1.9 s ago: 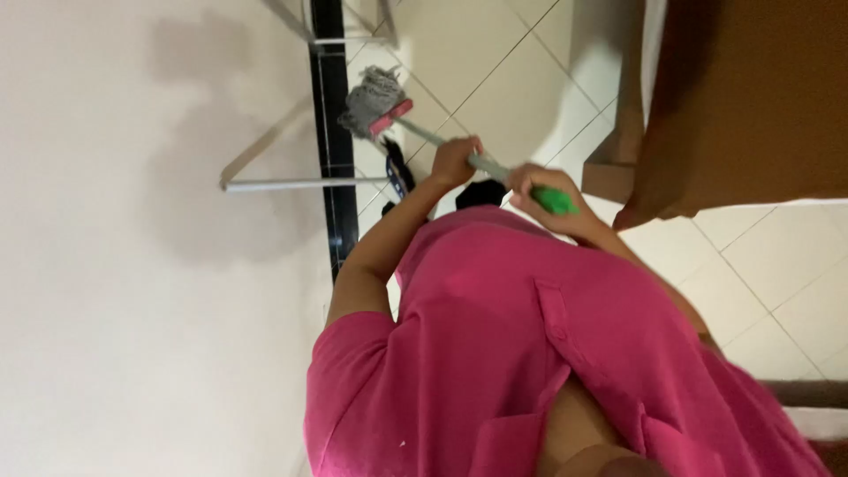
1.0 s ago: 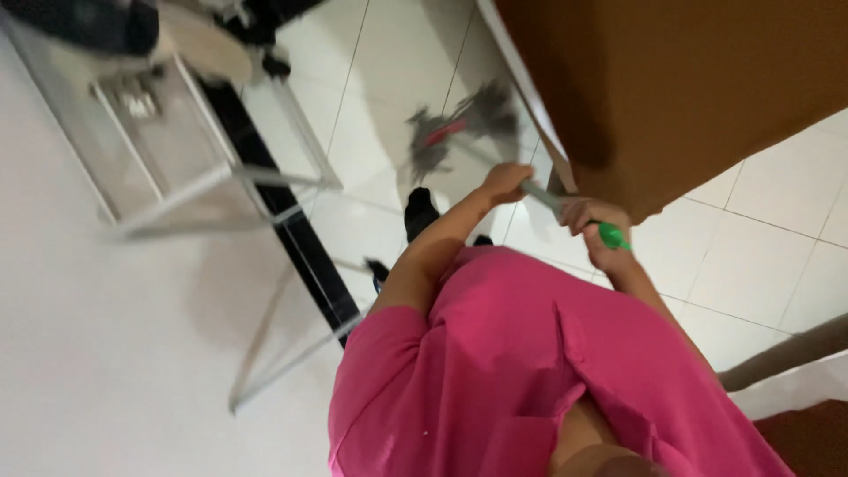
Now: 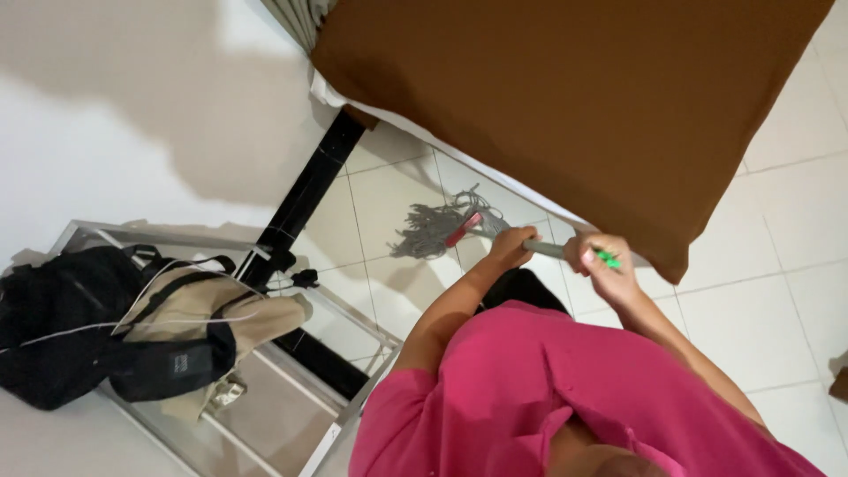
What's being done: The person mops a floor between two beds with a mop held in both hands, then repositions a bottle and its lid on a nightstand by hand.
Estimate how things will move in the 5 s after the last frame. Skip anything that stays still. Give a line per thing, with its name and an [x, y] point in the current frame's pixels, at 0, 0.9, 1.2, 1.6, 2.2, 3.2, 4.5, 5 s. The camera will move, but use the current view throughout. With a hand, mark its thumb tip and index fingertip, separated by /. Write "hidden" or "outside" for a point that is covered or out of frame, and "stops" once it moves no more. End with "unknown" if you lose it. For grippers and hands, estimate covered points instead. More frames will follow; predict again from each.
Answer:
string mop with grey-green handle: [488, 236] [452, 162] [488, 158] [394, 133] [309, 149] [329, 125] [413, 180] [431, 266]
left hand: [538, 241]/[534, 243] [502, 183]/[497, 184] [555, 187]/[545, 187] [443, 173]/[435, 171] [380, 161]/[370, 172] [390, 153]/[381, 160] [461, 208]/[444, 207] [480, 274]/[475, 278]
right hand: [588, 252]/[589, 270] [539, 139]/[543, 152] [558, 115]/[567, 147] [434, 155]/[449, 173] [351, 88]/[370, 117] [369, 112]/[373, 140] [440, 226]/[464, 244] [529, 260]/[522, 277]

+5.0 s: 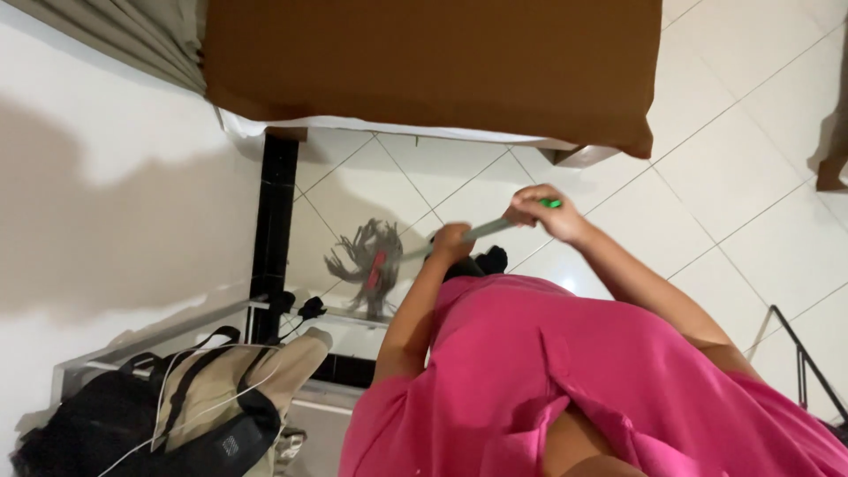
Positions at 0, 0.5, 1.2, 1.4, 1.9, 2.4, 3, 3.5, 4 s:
string mop with grey-green handle: [424, 250] [440, 173] [451, 205] [451, 172] [411, 266] [404, 187] [554, 238] [605, 224] [652, 240]
left hand: [472, 234]/[469, 240] [483, 184]/[471, 188] [497, 206]/[501, 205] [501, 188]/[495, 189] [478, 248]/[473, 254] [450, 208]/[446, 203] [594, 264]/[599, 266] [607, 251]/[612, 250] [670, 268]/[673, 266]
right hand: [513, 205]/[513, 225] [491, 219]/[515, 232] [530, 204]/[544, 235] [502, 228]/[520, 246] [509, 224]/[524, 253] [455, 256]/[479, 268] [666, 278]/[660, 306] [721, 292]/[717, 305] [820, 304]/[809, 309]

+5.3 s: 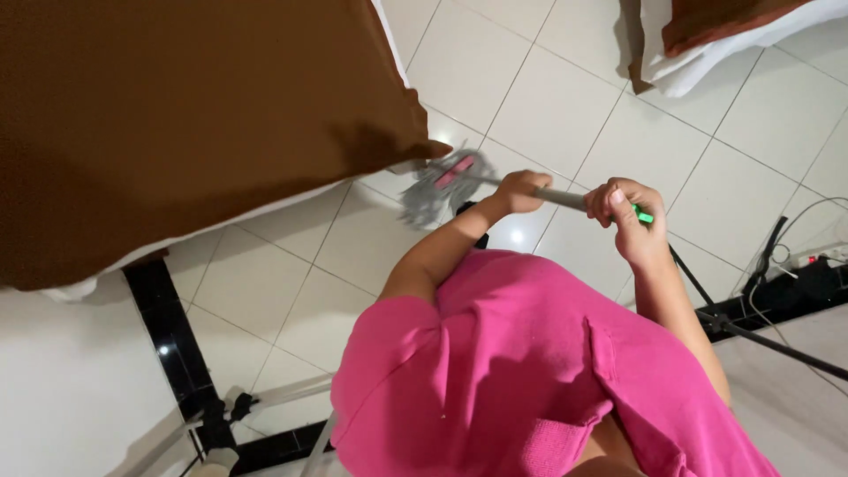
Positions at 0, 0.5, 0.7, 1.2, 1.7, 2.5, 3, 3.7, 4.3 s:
string mop with grey-green handle: [490, 182] [509, 116] [510, 139] [534, 25] [566, 67] outside outside outside outside
left hand: [541, 190]/[545, 191] [562, 138]/[552, 141] [562, 130]/[557, 130] [569, 39]/[557, 48] [603, 53]/[593, 64] outside outside outside outside
right hand: [618, 189]/[610, 218] [597, 133]/[605, 159] [641, 36]/[642, 82] [641, 25]/[658, 34] outside outside outside outside outside

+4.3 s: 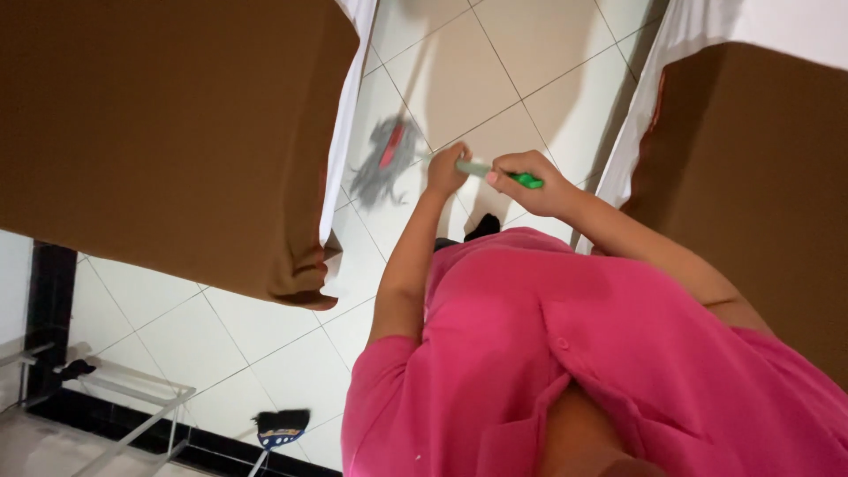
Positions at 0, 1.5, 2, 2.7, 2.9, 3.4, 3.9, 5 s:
string mop with grey-green handle: [427, 156] outside [420, 53] outside outside outside outside outside
left hand: [468, 159]/[466, 157] outside [465, 58]/[458, 58] outside outside outside outside outside
right hand: [491, 178]/[516, 189] outside outside outside outside outside outside outside

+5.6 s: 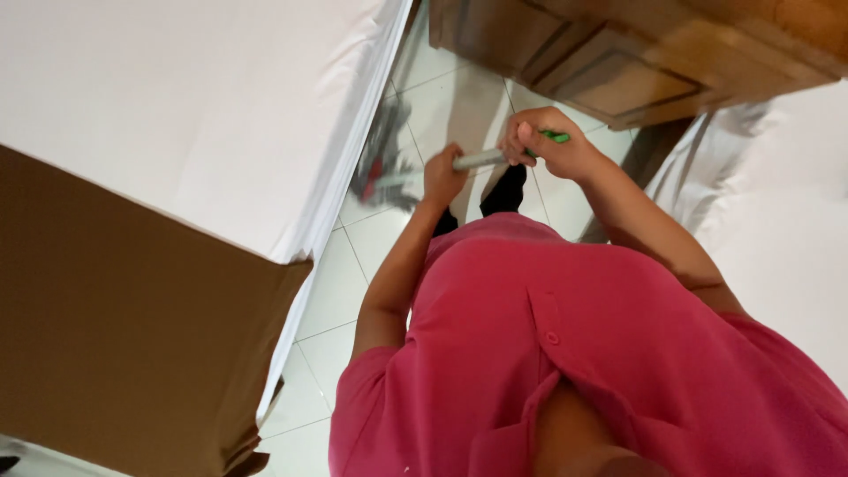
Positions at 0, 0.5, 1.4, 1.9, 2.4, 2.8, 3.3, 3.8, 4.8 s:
string mop with grey-green handle: [413, 175] [443, 142] [469, 125] [439, 102] [520, 179] [473, 176] [496, 228] [595, 321] [627, 205]
left hand: [465, 162]/[461, 155] [488, 136]/[490, 129] [529, 116]/[509, 131] [489, 123]/[480, 122] [561, 218]/[562, 208] [511, 201]/[507, 194] [520, 261]/[521, 255] [595, 344]/[600, 337] [620, 253]/[625, 246]
right hand: [524, 132]/[525, 158] [584, 75]/[580, 109] [579, 105]/[571, 135] [512, 152]/[511, 162] [603, 227]/[590, 250] [532, 241]/[527, 245] [565, 335]/[566, 339] [654, 440]/[630, 439] [693, 291]/[662, 302]

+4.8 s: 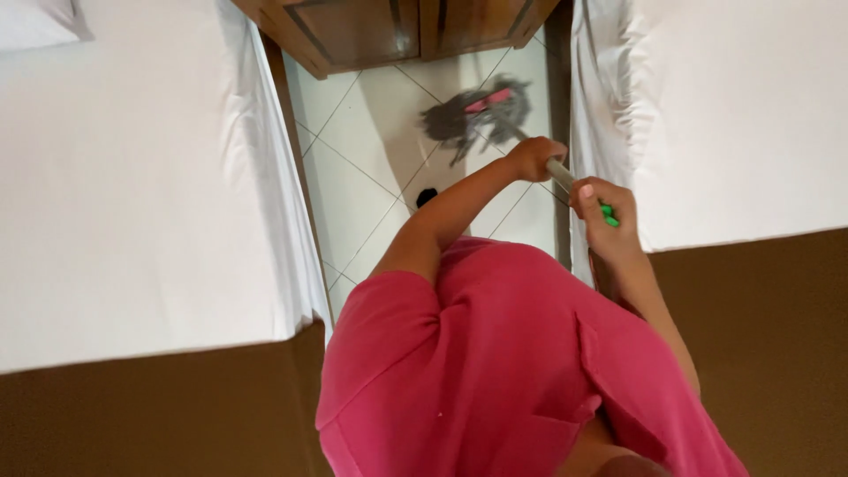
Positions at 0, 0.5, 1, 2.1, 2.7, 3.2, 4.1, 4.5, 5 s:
string mop with grey-green handle: [517, 133] [447, 111] [453, 96] [490, 84] [617, 73] [406, 153] [507, 173] [419, 229] [567, 260]
left hand: [556, 171]/[557, 162] [504, 150]/[499, 145] [499, 121]/[498, 111] [522, 114]/[522, 104] [663, 109]/[649, 111] [455, 168]/[453, 159] [548, 203]/[547, 192] [460, 234]/[457, 226] [596, 277]/[596, 267]
right hand: [584, 184]/[573, 207] [574, 127]/[559, 155] [574, 92]/[565, 104] [623, 84]/[622, 96] [805, 33]/[778, 81] [500, 172]/[504, 177] [578, 243]/[572, 251] [507, 285]/[509, 287] [624, 351]/[621, 363]

